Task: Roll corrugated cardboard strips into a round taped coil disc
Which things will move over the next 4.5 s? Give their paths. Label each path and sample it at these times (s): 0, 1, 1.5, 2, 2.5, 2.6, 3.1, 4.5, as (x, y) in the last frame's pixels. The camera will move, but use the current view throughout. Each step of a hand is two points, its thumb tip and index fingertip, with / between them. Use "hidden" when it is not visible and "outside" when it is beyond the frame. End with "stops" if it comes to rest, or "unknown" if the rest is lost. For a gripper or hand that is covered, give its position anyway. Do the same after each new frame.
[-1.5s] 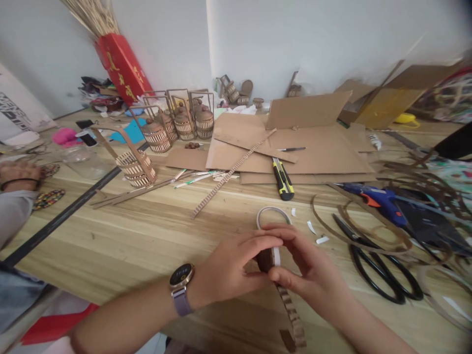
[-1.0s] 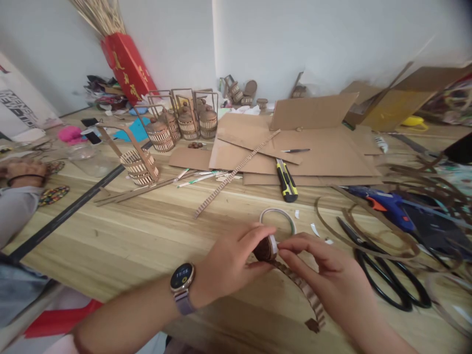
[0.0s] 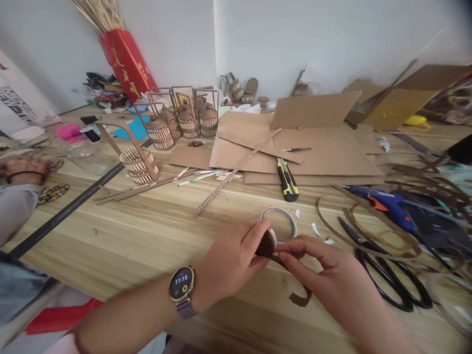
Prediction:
right hand: (281, 251)/(276, 255) (281, 252)/(274, 255) (281, 249)/(273, 253) (281, 248)/(276, 252) (282, 247)/(275, 252) (282, 247)/(277, 251) (284, 248)/(278, 244) (279, 243)/(277, 242)

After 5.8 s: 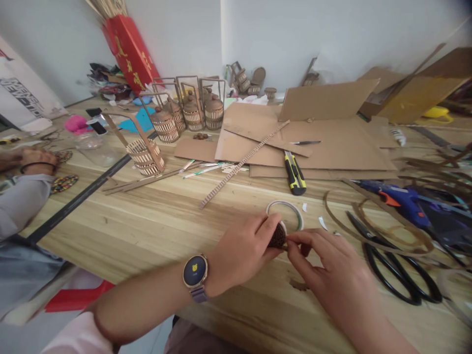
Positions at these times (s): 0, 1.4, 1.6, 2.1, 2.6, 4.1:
corrugated cardboard coil disc: (277, 236) (267, 231) (279, 233) (272, 226) (276, 238) (274, 254)
white tape backing strip: (285, 231) (305, 262) hidden hidden hidden hidden
left hand: (282, 249)/(282, 218) (290, 243)/(266, 220) (283, 232)/(273, 223) (275, 226)/(275, 223) (277, 240)/(259, 249) (270, 258)/(274, 255)
right hand: (290, 239)/(289, 244) (276, 249)/(275, 252) (285, 244)/(288, 258) (299, 233)/(300, 250) (292, 244)/(296, 262) (291, 257)/(283, 268)

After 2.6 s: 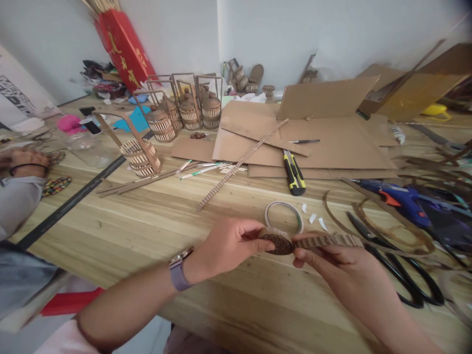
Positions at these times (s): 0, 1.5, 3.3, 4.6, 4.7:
corrugated cardboard coil disc: (275, 242) (274, 258) (279, 256) (284, 260) (283, 259)
left hand: (277, 244)/(258, 254) (269, 261)/(273, 259) (268, 261)/(277, 259) (298, 287)/(307, 258) (295, 285)/(306, 262)
right hand: (292, 248)/(297, 266) (291, 261)/(283, 272) (294, 260)/(277, 256) (279, 282)/(283, 278) (286, 281)/(283, 279)

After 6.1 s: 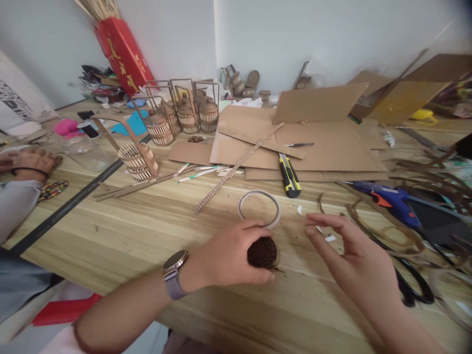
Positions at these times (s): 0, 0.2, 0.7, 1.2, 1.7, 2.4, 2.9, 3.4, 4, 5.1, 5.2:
corrugated cardboard coil disc: (263, 253) (264, 257) (270, 266) (278, 271) (275, 258) (273, 244) (274, 247) (275, 249) (275, 252) (270, 244) (269, 243)
white tape roll: (260, 209) (260, 209) (265, 217) (273, 218) (265, 212) (256, 213) stops
white tape backing strip: hidden hidden (285, 232) (296, 234) (329, 215) (294, 250) (291, 251) (292, 248) (289, 250) (281, 244) (278, 243)
left hand: (279, 287)/(276, 237) (278, 288)/(277, 240) (282, 297)/(283, 249) (294, 312)/(296, 255) (292, 298)/(287, 241) (300, 282)/(285, 227) (302, 287)/(285, 229) (303, 289)/(286, 230) (298, 288)/(287, 233) (286, 267)/(286, 231) (283, 263)/(284, 232)
right hand: (309, 228)/(306, 218) (315, 224)/(309, 218) (295, 232)/(295, 231) (303, 228)/(302, 236) (333, 212)/(333, 214) (300, 245)/(296, 247) (294, 243)/(292, 245) (290, 249)/(291, 248) (286, 256)/(290, 241) (294, 246)/(289, 246) (288, 250)/(282, 249)

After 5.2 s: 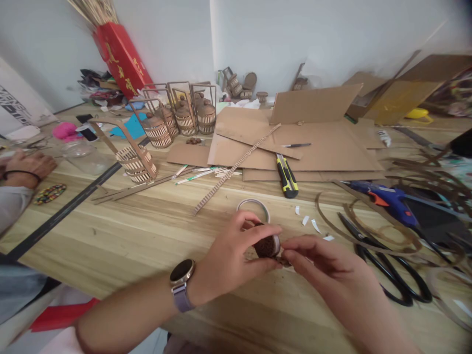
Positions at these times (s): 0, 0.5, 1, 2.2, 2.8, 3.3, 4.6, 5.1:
white tape backing strip: (276, 244) (279, 241) (277, 240) (276, 246) (276, 246) (275, 249) (275, 253) (276, 257)
left hand: (281, 264)/(281, 232) (279, 261)/(280, 231) (279, 263)/(278, 232) (278, 266)/(279, 235) (278, 268)/(278, 234) (276, 264)/(277, 232) (271, 261)/(267, 227) (271, 263)/(267, 236)
right hand: (286, 251)/(279, 250) (283, 253)/(276, 255) (283, 253)/(276, 253) (284, 254)/(274, 253) (284, 253)/(274, 253) (280, 254)/(272, 253) (284, 252)/(282, 262) (285, 255)/(284, 266)

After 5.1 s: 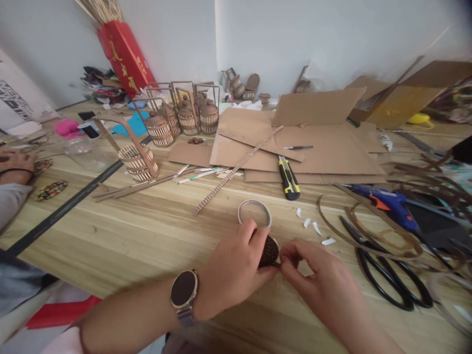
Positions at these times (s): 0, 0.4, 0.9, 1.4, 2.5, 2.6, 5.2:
corrugated cardboard coil disc: (266, 251) (266, 254) (257, 242) (255, 235) (271, 270) (272, 275) (276, 271)
white tape backing strip: (279, 259) (317, 228) (349, 265) hidden hidden hidden hidden
left hand: (272, 265)/(269, 238) (276, 274)/(273, 237) (290, 272)/(270, 235) (276, 238)/(262, 226) (292, 279)/(284, 277) (294, 287)/(280, 281) (282, 280)/(305, 262)
right hand: (286, 257)/(286, 268) (322, 230)/(325, 235) (343, 217)/(331, 215) (299, 259)/(293, 257) (300, 264)/(298, 277) (292, 269)/(298, 282) unknown

